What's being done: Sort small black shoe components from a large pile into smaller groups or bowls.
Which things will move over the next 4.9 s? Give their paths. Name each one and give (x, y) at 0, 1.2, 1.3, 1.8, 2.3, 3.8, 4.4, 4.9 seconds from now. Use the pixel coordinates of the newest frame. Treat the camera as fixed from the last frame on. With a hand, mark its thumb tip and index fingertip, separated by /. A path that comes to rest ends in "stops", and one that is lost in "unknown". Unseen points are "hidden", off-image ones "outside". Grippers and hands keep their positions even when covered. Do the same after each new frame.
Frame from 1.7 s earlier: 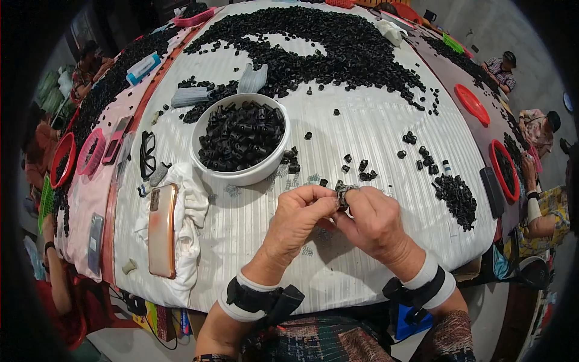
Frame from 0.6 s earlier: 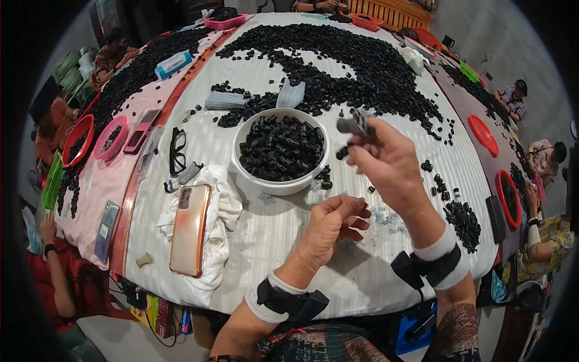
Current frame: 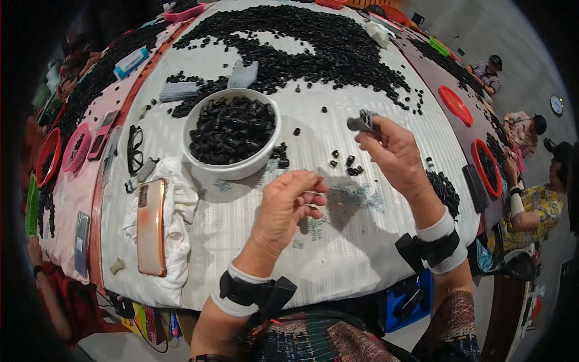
small black plastic component: hidden hidden hidden hidden (325, 187) (316, 178) (326, 186) (327, 181)
right hand: (361, 138)/(362, 130) (357, 167)/(348, 157) (378, 153)/(371, 140) (390, 159)/(384, 147) (351, 185)/(349, 162) (403, 224)/(401, 215) (388, 222)/(386, 212) (348, 176)/(346, 164)

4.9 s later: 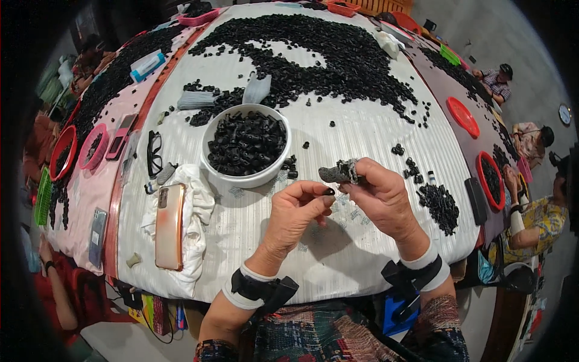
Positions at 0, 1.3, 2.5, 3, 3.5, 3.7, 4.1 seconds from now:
small black plastic component: (329, 192) (320, 186) (315, 182) (319, 185) (311, 189) stops
left hand: (327, 198)/(327, 190) (321, 192)/(321, 186) (315, 187)/(311, 180) (320, 191)/(317, 185) (309, 195)/(309, 187) (304, 193)/(304, 187) (299, 191)/(299, 183)
right hand: (347, 188)/(346, 178) (331, 185)/(331, 176) (355, 176)/(350, 167) (356, 176)/(347, 162) (325, 186)/(323, 174) (323, 187)/(325, 179) (320, 183)/(323, 174)

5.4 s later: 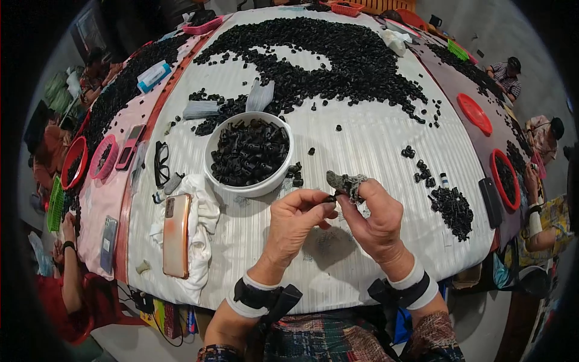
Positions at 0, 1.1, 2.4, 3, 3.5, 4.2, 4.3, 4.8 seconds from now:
left hand: (326, 205)/(327, 198) (330, 206)/(330, 203) (325, 207)/(327, 205) (328, 209)/(329, 209) (327, 205)/(334, 209) (322, 195)/(333, 198) stops
right hand: (343, 198)/(349, 190) (343, 206)/(340, 196) (332, 217)/(336, 205) (334, 216)/(340, 214) (334, 214)/(344, 211) (347, 193)/(344, 175) (341, 189)/(338, 170) (289, 137)/(288, 121)

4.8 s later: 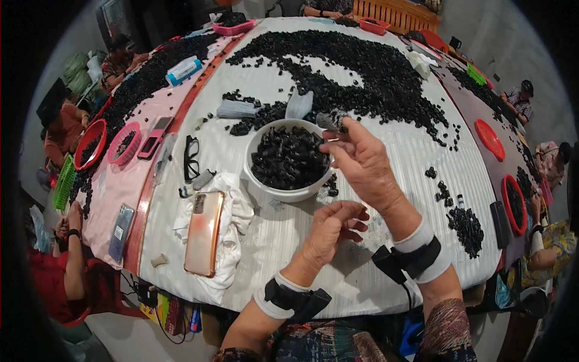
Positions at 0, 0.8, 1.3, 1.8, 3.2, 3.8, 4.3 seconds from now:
small black plastic component: hidden hidden hidden hidden (391, 196) (371, 214) (364, 208)
left hand: (353, 204)/(362, 209) (349, 201)/(353, 205) (346, 200)/(350, 206) (348, 202)/(352, 206) (361, 212)/(360, 208) (366, 216)/(367, 215) (359, 210)/(363, 207)
right hand: (334, 145)/(334, 130) (403, 198)/(402, 190) (372, 202)/(369, 189) (433, 179)/(434, 166) (397, 202)/(393, 187) (380, 215)/(384, 206) (400, 236)/(396, 228)

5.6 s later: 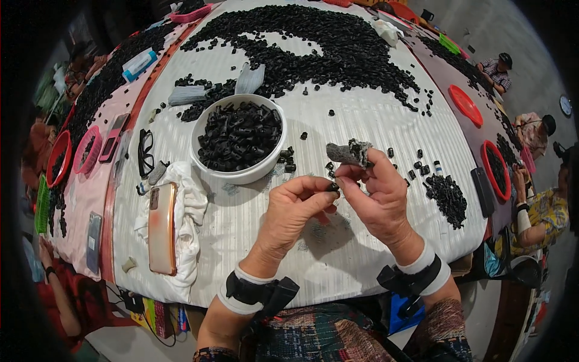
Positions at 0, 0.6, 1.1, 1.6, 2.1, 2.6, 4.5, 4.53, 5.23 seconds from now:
small black plastic component: (333, 187) (331, 187) (334, 186) (322, 177) (323, 179) (323, 181) (329, 186) (329, 186) (325, 192)
left hand: (329, 194)/(331, 185) (330, 192)/(331, 185) (329, 193)/(330, 185) (320, 184)/(321, 178) (321, 184)/(322, 180) (321, 185)/(322, 181) (328, 192)/(328, 186) (328, 192)/(328, 186) (322, 192)/(325, 190)
right hand: (343, 180)/(349, 152) (343, 182)/(347, 175) (349, 189)/(351, 180) (373, 174)/(374, 163) (362, 184)/(361, 173) (357, 189)/(350, 177) (341, 185)/(346, 177) (341, 185)/(346, 177) (339, 198)/(338, 185)

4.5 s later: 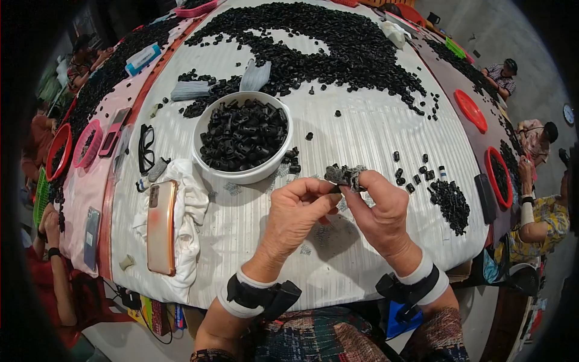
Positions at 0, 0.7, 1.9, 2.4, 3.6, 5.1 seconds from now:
left hand: (333, 195)/(333, 189) (327, 195)/(330, 192) (330, 195)/(333, 194) (333, 198)/(335, 199) (318, 180)/(328, 183) (319, 186)/(324, 186)
right hand: (347, 189)/(353, 180) (345, 202)/(344, 188) (340, 207)/(346, 197) (341, 209)/(349, 205) (277, 114)/(274, 97) (386, 179)/(389, 159)

